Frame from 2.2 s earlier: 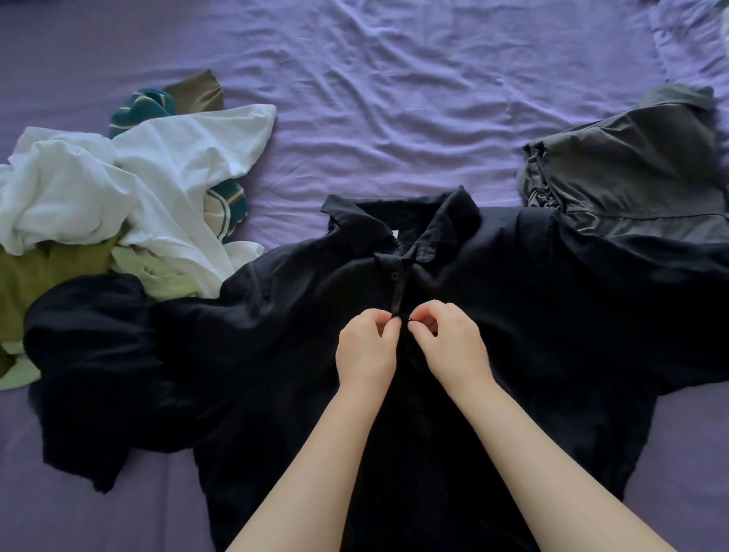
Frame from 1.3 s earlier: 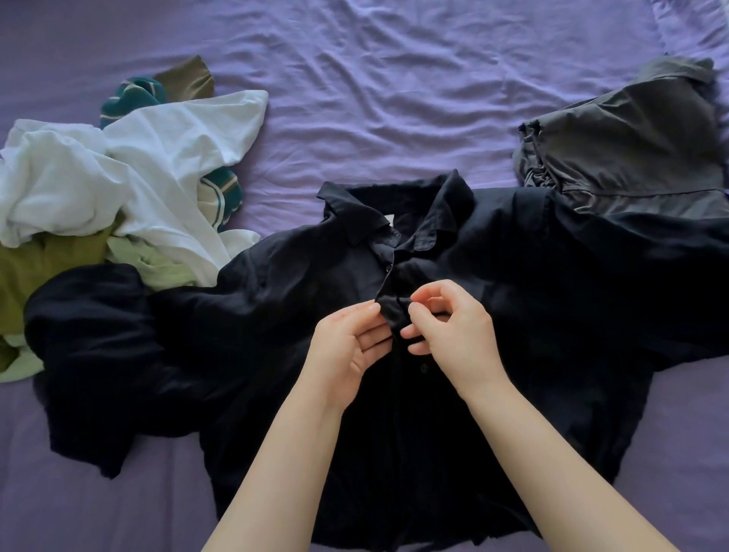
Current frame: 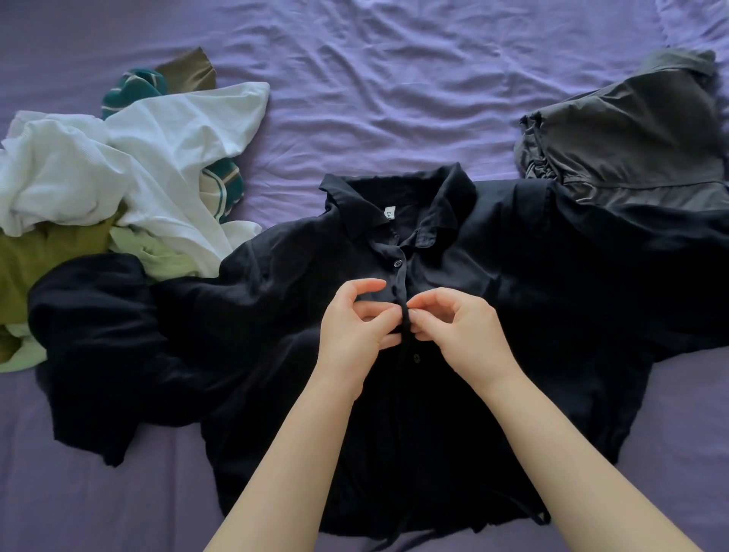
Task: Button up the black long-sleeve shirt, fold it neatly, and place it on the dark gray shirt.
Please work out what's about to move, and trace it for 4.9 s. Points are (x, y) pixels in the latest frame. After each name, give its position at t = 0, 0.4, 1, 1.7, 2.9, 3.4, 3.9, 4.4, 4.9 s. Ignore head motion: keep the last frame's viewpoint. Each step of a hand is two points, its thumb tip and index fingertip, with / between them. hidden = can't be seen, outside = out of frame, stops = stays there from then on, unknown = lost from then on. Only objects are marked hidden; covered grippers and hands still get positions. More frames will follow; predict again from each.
left hand: (399, 308)/(386, 282) (409, 306)/(391, 281) (396, 300)/(377, 290) (406, 358)/(392, 339) (393, 365)/(409, 361) (400, 366)/(412, 356) (393, 363)/(408, 355) (406, 378)/(411, 354) (399, 370)/(413, 346)
right hand: (410, 311)/(404, 308) (408, 305)/(404, 303) (408, 292)/(414, 295) (416, 353)/(413, 342) (425, 371)/(417, 366) (430, 362)/(428, 358) (425, 364)/(420, 360) (422, 368)/(416, 367) (422, 359)/(416, 358)

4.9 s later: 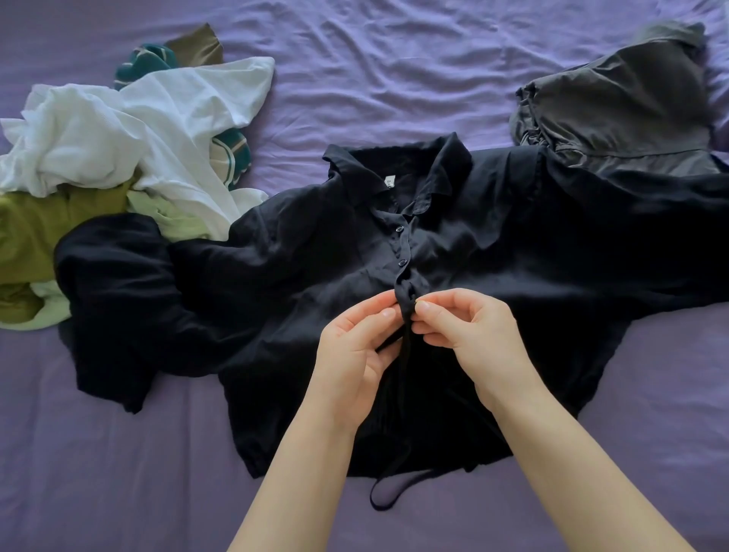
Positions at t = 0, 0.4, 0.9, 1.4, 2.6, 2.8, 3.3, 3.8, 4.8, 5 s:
black long-sleeve shirt: (408, 310) (409, 305) (417, 294) (414, 289) (407, 303) (409, 305) (409, 309) (430, 328) (439, 339) (440, 341)
left hand: (396, 313)/(410, 291) (409, 312)/(405, 288) (423, 309)/(406, 280) (411, 301)/(407, 286) (413, 351)/(395, 343) (411, 348)/(397, 342) (389, 363)/(395, 354) (409, 377)/(434, 372) (430, 406)/(437, 392) (439, 403)/(435, 377)
right hand: (418, 303)/(412, 301) (416, 302)/(412, 301) (423, 300)/(417, 300) (422, 292)/(415, 288) (428, 353)/(420, 340) (423, 356)/(417, 335) (421, 361)/(419, 360) (443, 387)/(444, 395) (443, 401)/(428, 400) (441, 398)/(433, 401)

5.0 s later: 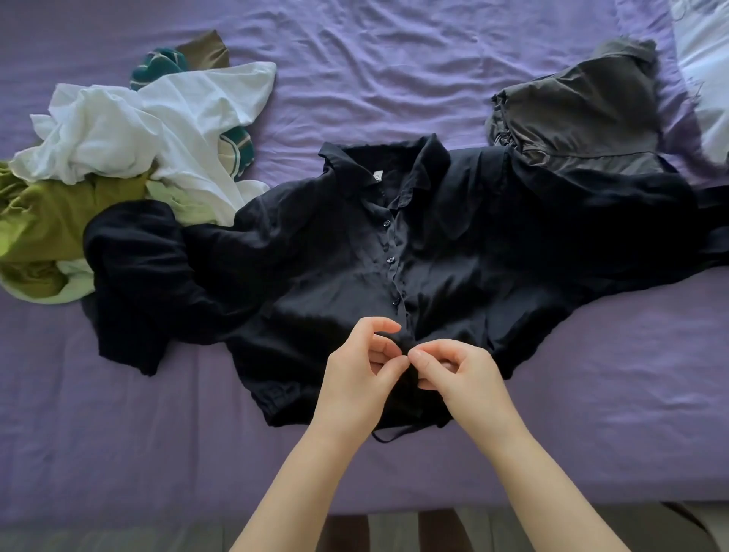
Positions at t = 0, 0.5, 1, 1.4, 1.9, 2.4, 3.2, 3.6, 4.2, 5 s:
black long-sleeve shirt: (399, 290) (393, 290) (397, 267) (397, 267) (405, 285) (452, 314) (457, 318) (443, 302) (514, 273) (558, 212)
left hand: (408, 355)/(404, 332) (395, 352)/(396, 338) (411, 292)/(415, 250) (436, 330)/(443, 306) (431, 357)/(435, 328) (448, 391)/(455, 339) (449, 407)/(472, 375) (479, 400)/(462, 395) (521, 208)/(534, 185) (587, 263)/(595, 219)
right hand: (410, 352)/(404, 354) (416, 348)/(421, 350) (451, 364)/(472, 327) (478, 380)/(488, 370) (496, 383)/(494, 362) (549, 432)/(551, 410) (544, 425)/(559, 416) (528, 402)/(543, 420) (661, 269)/(660, 254) outside

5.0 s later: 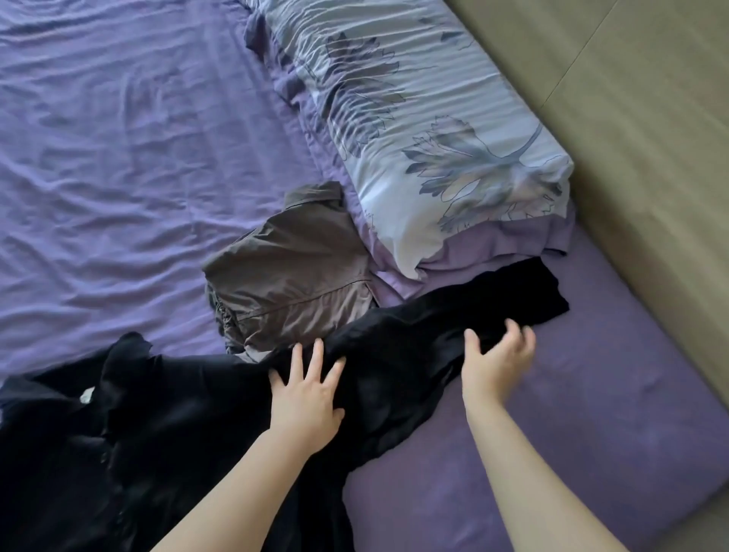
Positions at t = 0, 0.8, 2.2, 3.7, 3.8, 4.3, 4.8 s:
black long-sleeve shirt: (199, 450) outside (107, 551) outside outside outside outside
left hand: (344, 404)/(341, 352) (60, 416)/(140, 404) outside/(9, 491) outside outside outside outside
right hand: (469, 331)/(508, 323) (136, 549)/(108, 481) (195, 474)/(180, 428) outside outside outside (180, 437)/(182, 439)

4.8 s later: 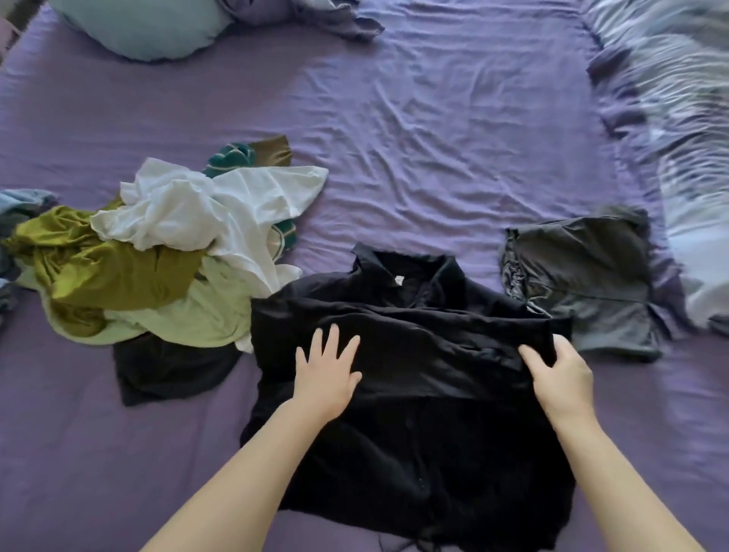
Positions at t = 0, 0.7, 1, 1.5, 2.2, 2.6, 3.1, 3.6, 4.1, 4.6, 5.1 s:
black long-sleeve shirt: (416, 393) (427, 390) (427, 390) (422, 397) (410, 394) (410, 394) (408, 394) (421, 385) (422, 344) (417, 339) (423, 336)
left hand: (357, 368)/(353, 331) (382, 432)/(379, 391) (374, 465)/(364, 429) (298, 484)/(280, 472) (302, 530)/(305, 505) outside/(390, 490) (372, 540)/(409, 487) (377, 454)/(396, 453) (392, 325)/(384, 284) (338, 281)/(335, 283) (420, 361)/(418, 327)
right hand: (523, 345)/(529, 347) (475, 424)/(472, 403) (444, 505)/(436, 461) (409, 496)/(403, 480) outside/(402, 519) (461, 531)/(459, 498) outside/(463, 529) (512, 468)/(492, 461) (480, 326)/(480, 298) (499, 284)/(503, 289) (442, 334)/(441, 308)

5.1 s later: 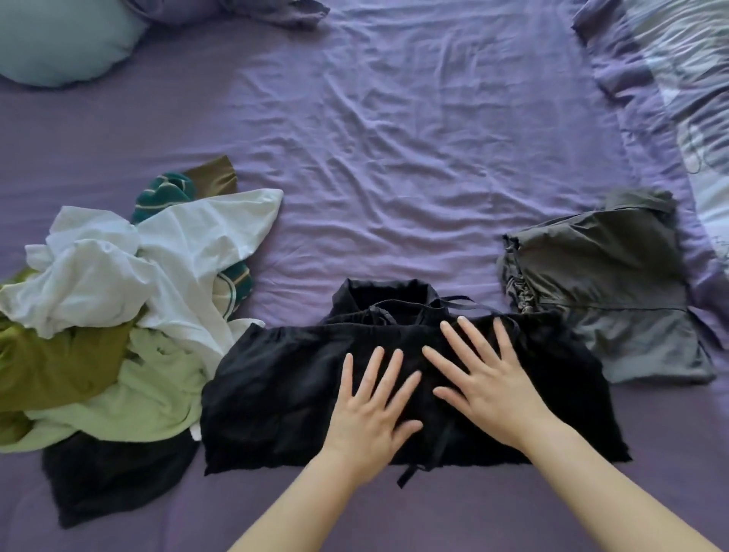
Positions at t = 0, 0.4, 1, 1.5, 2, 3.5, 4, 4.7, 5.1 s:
black long-sleeve shirt: (416, 385) (416, 385) (400, 390) (347, 389) (298, 384) (308, 393) (399, 410) (605, 294) (617, 297)
left hand: (416, 420)/(409, 374) (415, 361)/(401, 317) (463, 363)/(471, 354) (328, 326)/(374, 336) (256, 362)/(253, 331) (245, 388)/(210, 395) (355, 404)/(314, 406) (559, 265)/(551, 267) (589, 270)/(532, 256)
right hand: (439, 385)/(434, 347) (519, 362)/(496, 321) (549, 394)/(573, 346) (371, 363)/(384, 302) (274, 389)/(258, 348) (333, 378)/(350, 375) (441, 401)/(458, 371) (678, 276)/(700, 241) (692, 280)/(719, 254)

